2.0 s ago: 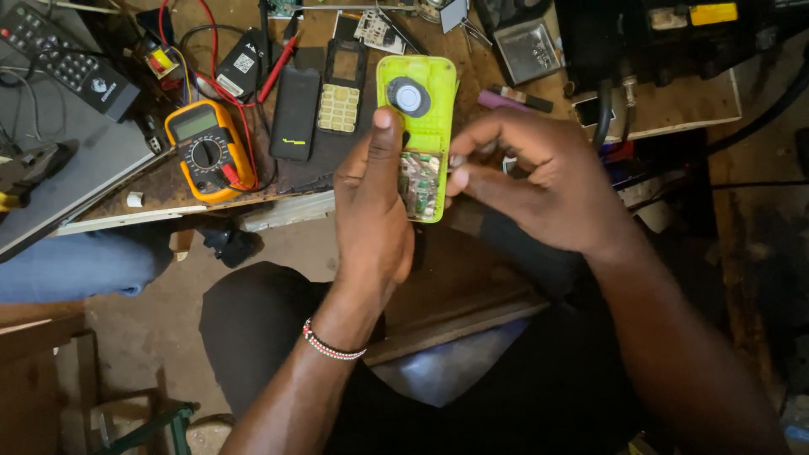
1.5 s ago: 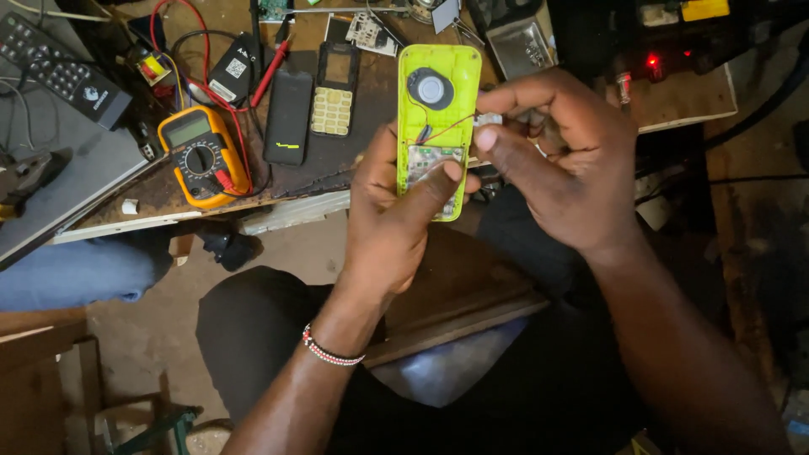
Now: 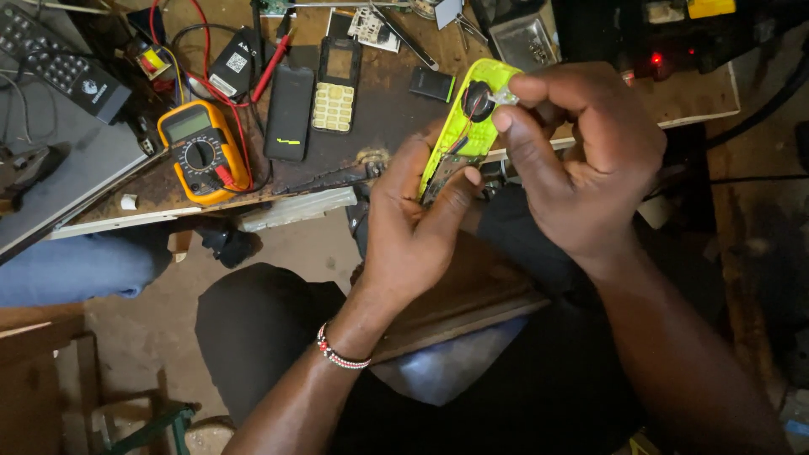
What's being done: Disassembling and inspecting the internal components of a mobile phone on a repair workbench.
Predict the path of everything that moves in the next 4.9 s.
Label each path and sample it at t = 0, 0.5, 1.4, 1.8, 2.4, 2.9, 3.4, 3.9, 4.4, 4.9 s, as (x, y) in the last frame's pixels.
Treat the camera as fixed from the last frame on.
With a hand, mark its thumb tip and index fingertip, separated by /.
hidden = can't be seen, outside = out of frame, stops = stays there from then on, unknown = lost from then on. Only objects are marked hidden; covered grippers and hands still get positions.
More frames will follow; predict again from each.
left hand: (475, 166)/(473, 119) (477, 168)/(478, 128) (477, 168)/(477, 124) (470, 168)/(478, 125) (475, 170)/(483, 132) (481, 168)/(484, 133) (483, 174)/(488, 139) stops
right hand: (507, 107)/(526, 87) (509, 121)/(525, 105) (531, 121)/(502, 108) (485, 148)/(496, 137) (495, 130)/(509, 121) (521, 109)/(537, 87) (516, 94)/(542, 87) (512, 99)/(547, 88) (514, 106)/(522, 74) (525, 102)/(529, 104)

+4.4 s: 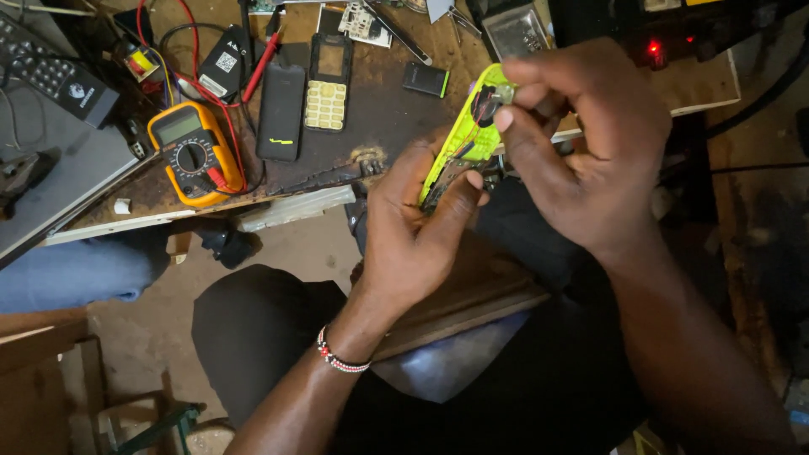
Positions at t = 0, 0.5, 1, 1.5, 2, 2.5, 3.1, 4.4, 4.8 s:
right hand: (505, 101)/(512, 68) (516, 96)/(520, 98) (488, 108)/(512, 95) (493, 95)/(517, 105) (507, 112)/(525, 87) (502, 100)/(522, 96) (494, 94)/(512, 104) (512, 92)/(521, 83) (502, 97)/(526, 89)

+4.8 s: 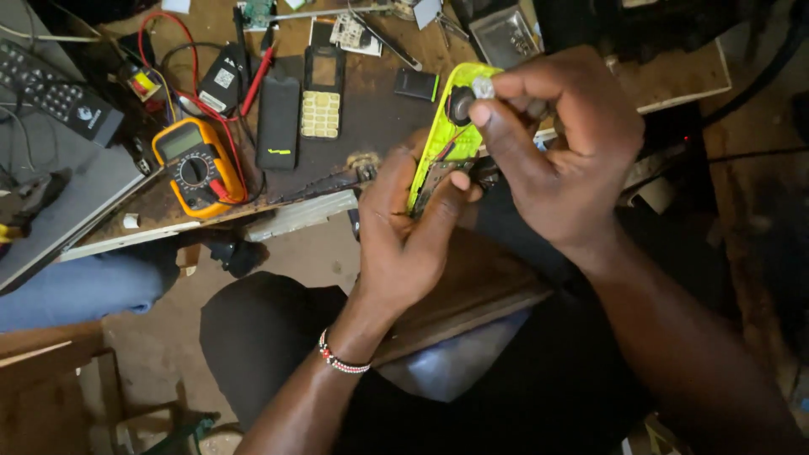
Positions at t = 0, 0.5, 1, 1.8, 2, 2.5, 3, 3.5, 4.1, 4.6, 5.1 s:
lime green phone housing with circuit board: (449, 140) (445, 135) (442, 135) (450, 138) (453, 140) (461, 146) (470, 145) (467, 145) (474, 144) (476, 158) (445, 191)
left hand: (461, 174)/(462, 140) (454, 170)/(453, 134) (451, 169)/(449, 128) (462, 172)/(461, 138) (464, 175)/(467, 141) (472, 180)/(474, 144) (478, 185)/(480, 149) (471, 182)/(472, 142) (478, 184)/(481, 139) (485, 197)/(478, 132) (426, 160)/(452, 151)
right hand: (480, 100)/(504, 91) (487, 117)/(508, 104) (494, 100)/(500, 54) (489, 100)/(504, 76) (489, 100)/(501, 73) (496, 101)/(514, 91) (511, 95)/(530, 91) (507, 100)/(528, 99) (519, 92)/(540, 97) (496, 96)/(513, 89) (452, 148)/(466, 132)

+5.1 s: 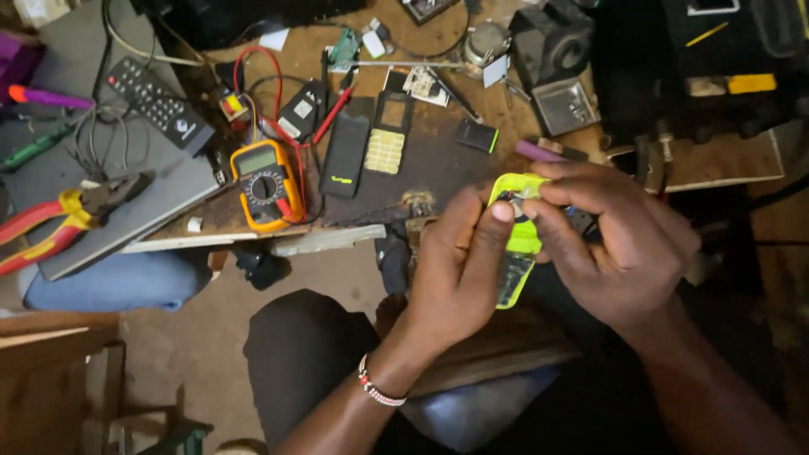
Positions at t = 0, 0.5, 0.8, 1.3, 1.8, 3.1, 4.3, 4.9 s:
lime green phone housing with circuit board: (516, 240) (513, 240) (513, 243) (505, 243) (506, 243) (495, 237) (508, 236) (509, 238)
left hand: (504, 210)/(524, 204) (502, 212)/(514, 207) (505, 212)/(515, 217) (498, 203)/(500, 231) (474, 234)/(481, 211) (489, 193)/(528, 196) (515, 247)/(543, 198) (510, 245)/(531, 213)
right hand: (530, 203)/(545, 190) (523, 214)/(539, 195) (528, 212)/(547, 196) (516, 214)/(530, 197) (534, 200)/(549, 186) (514, 208)/(512, 194) (513, 199)/(516, 200) (520, 194)/(520, 193)

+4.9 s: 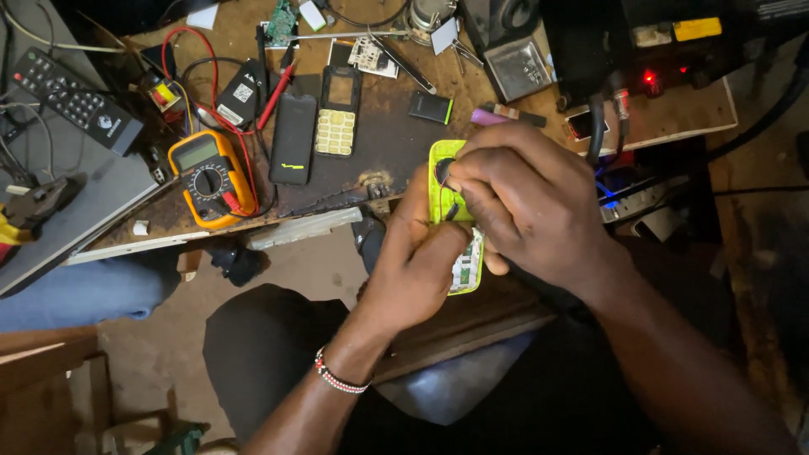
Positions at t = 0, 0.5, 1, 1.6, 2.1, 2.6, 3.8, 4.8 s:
lime green phone housing with circuit board: (454, 217) (446, 213) (445, 209) (453, 217) (459, 234) (453, 232) (449, 235) (390, 198)
left hand: (458, 224)/(475, 189) (433, 182)/(470, 155) (433, 184)/(462, 167) (451, 193)/(475, 194) (450, 192)/(483, 188) (448, 194)/(459, 218) (441, 175)/(472, 193) (335, 149)/(395, 153)
right hand: (459, 170)/(460, 169) (455, 194)/(476, 151) (471, 173)/(478, 154) (474, 167)/(486, 148) (473, 173)/(471, 154) (455, 190)/(456, 167) (456, 175)/(451, 167) (410, 220)/(401, 171)

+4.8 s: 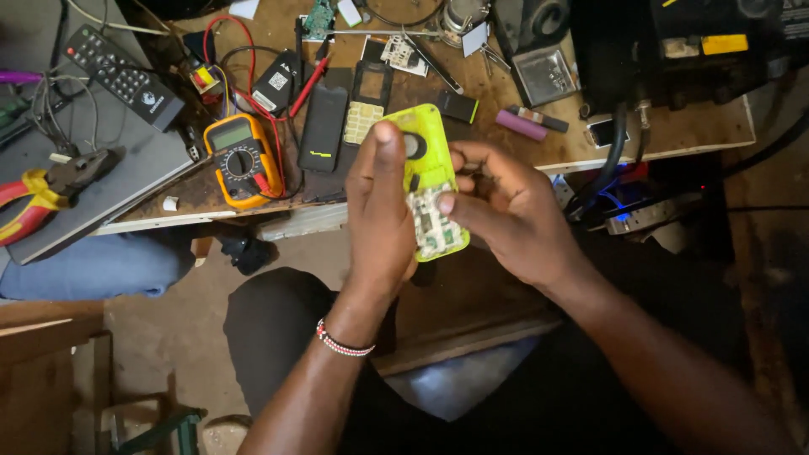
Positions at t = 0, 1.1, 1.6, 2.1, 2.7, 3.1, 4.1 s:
lime green phone housing with circuit board: (426, 185) (421, 178) (380, 150) (353, 174) (357, 161) (374, 151) (380, 151)
left hand: (385, 132)/(434, 142) (435, 185)/(430, 141) (394, 156)/(379, 113) (367, 175)/(353, 122) (346, 164)/(344, 128) (343, 164)/(347, 144) (354, 165)/(343, 138)

